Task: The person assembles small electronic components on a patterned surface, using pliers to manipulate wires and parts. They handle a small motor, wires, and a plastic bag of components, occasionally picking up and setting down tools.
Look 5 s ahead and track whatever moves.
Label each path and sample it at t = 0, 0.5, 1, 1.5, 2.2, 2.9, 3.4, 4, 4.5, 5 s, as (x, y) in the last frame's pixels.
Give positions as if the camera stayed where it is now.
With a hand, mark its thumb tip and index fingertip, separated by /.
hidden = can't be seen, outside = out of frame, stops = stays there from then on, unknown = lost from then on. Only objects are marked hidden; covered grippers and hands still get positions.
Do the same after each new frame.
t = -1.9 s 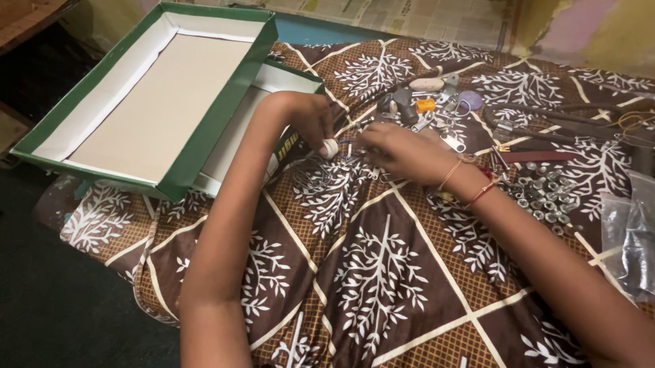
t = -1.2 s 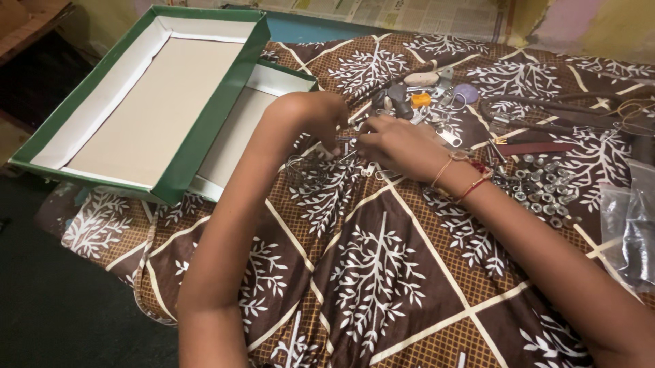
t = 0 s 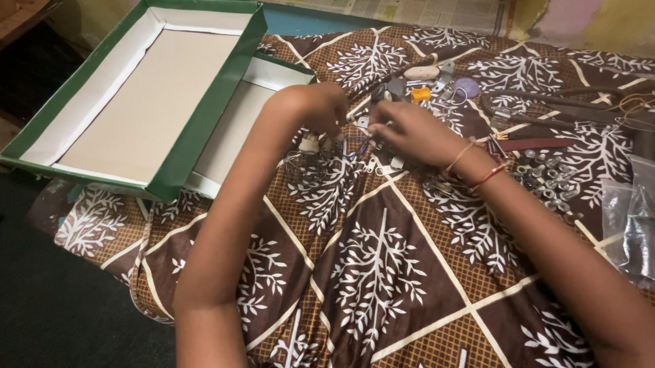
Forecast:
short blue wire: (353, 151) (397, 151) (457, 150) (542, 148) (528, 128) (540, 115) (535, 127) (573, 129) (609, 131) (609, 131)
left hand: (334, 138)/(338, 127) (349, 140)/(358, 124) (411, 90)/(411, 85) (512, 133)/(503, 122) (497, 116)/(489, 125) (505, 120)/(504, 127) (506, 112)/(503, 119) (473, 86)/(472, 83) (449, 97)/(458, 75) (434, 98)/(430, 79)
right hand: (370, 131)/(374, 128) (375, 117)/(379, 110) (433, 85)/(429, 80) (541, 123)/(524, 106) (524, 171)/(529, 137) (525, 132)/(527, 131) (537, 129)/(520, 89) (580, 94)/(569, 73) (468, 136)/(454, 122) (449, 125)/(447, 119)

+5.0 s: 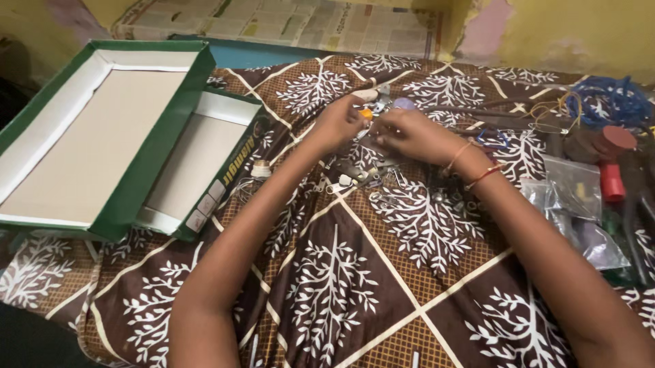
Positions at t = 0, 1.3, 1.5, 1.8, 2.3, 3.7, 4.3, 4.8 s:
left hand: (367, 121)/(363, 105) (367, 148)/(364, 138) (368, 147)/(365, 137) (372, 139)/(369, 139) (379, 127)/(380, 125) (392, 120)/(388, 110) (371, 125)/(378, 104) (361, 134)/(364, 118)
right hand: (379, 143)/(378, 138) (381, 154)/(392, 140) (383, 150)/(390, 138) (395, 139)/(398, 135) (394, 127)/(393, 131) (404, 113)/(403, 113) (460, 130)/(456, 127) (405, 134)/(397, 128)

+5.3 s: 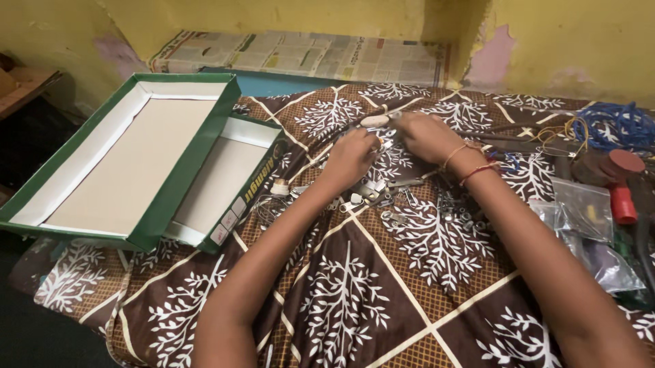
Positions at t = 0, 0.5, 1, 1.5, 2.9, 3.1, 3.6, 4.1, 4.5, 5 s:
beige oval piece: (375, 121) (376, 128) hidden hidden (414, 144) stops
shiny metal tube: hidden hidden hidden hidden (415, 156) (468, 195) (498, 219) (503, 217) stops
left hand: (375, 155)/(373, 145) (373, 145)/(367, 138) (355, 136)/(351, 126) (336, 129)/(338, 124) (390, 144)/(394, 148) (440, 188)/(441, 196) (455, 210)/(463, 216) (456, 213)/(469, 221) stops
right hand: (405, 136)/(392, 125) (384, 132)/(382, 122) (401, 116)/(407, 116) (380, 142)/(384, 140) (436, 165)/(429, 158) (497, 203)/(491, 199) (528, 230)/(520, 211) (537, 217)/(527, 204) stops

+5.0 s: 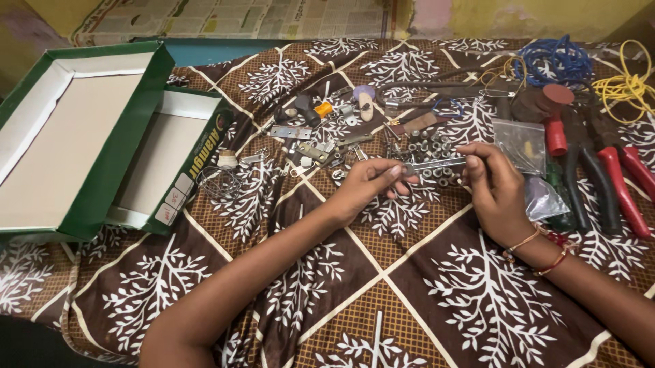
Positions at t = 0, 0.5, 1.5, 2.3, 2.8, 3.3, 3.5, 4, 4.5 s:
shiny metal tube: (435, 164) (436, 163) (543, 106) (540, 115) (525, 122) (508, 130) hidden hidden hidden
dark grey plastic part: (306, 109) (306, 109) (306, 109) (306, 109) (306, 109) (306, 109) (302, 109) (292, 107) (280, 108)
left hand: (400, 169)/(413, 173) (398, 163)/(412, 171) (498, 103)/(504, 92) (481, 109)/(480, 102) (309, 116)/(314, 114) (275, 132)/(276, 118) (279, 133)/(278, 123) (282, 130)/(270, 103) (273, 124)/(253, 100)
right hand: (470, 159)/(462, 150) (471, 159)/(464, 149) (577, 118)/(568, 106) (563, 128)/(567, 123) (512, 143)/(506, 130) (315, 126)/(311, 103) (288, 128)/(283, 91) (290, 121)/(267, 89) (284, 117)/(248, 91)

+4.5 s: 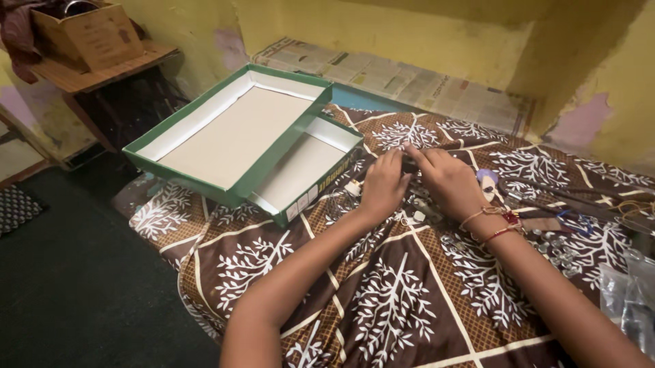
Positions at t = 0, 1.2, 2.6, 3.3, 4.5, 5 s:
dark grey plastic part: (409, 164) outside outside (609, 248) hidden hidden
left hand: (408, 177)/(401, 152) outside outside (608, 254)/(627, 235) (468, 178)/(487, 166) (389, 200)/(397, 183)
right hand: (428, 175)/(409, 145) outside outside (649, 258)/outside (591, 251)/(604, 225) (413, 199)/(421, 188)

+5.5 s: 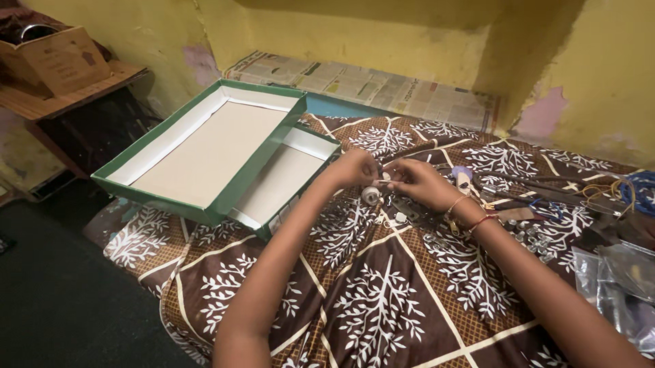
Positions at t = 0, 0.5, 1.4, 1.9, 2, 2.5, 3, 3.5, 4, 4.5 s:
rusty metal hinge: (381, 182) (370, 157) (372, 154) (431, 168) (451, 180) (527, 201) (616, 224) (629, 240) (636, 215) (634, 240)
small dark metal cylinder: hidden hidden (412, 167) (478, 224) (496, 235) outside outside hidden hidden hidden
left hand: (374, 186)/(375, 177) (363, 157)/(360, 156) (371, 152)/(366, 154) (424, 171)/(419, 168) (446, 182)/(439, 180) (566, 223)/(569, 221) (594, 223)/(595, 215) (612, 239)/(604, 232) (578, 208)/(577, 206) (576, 222)/(574, 227)
right hand: (391, 187)/(385, 171) (382, 149)/(374, 146) (411, 164)/(405, 168) (471, 231)/(457, 217) (493, 240)/(479, 224) (654, 238)/(637, 210) outside outside/(643, 230) outside outside

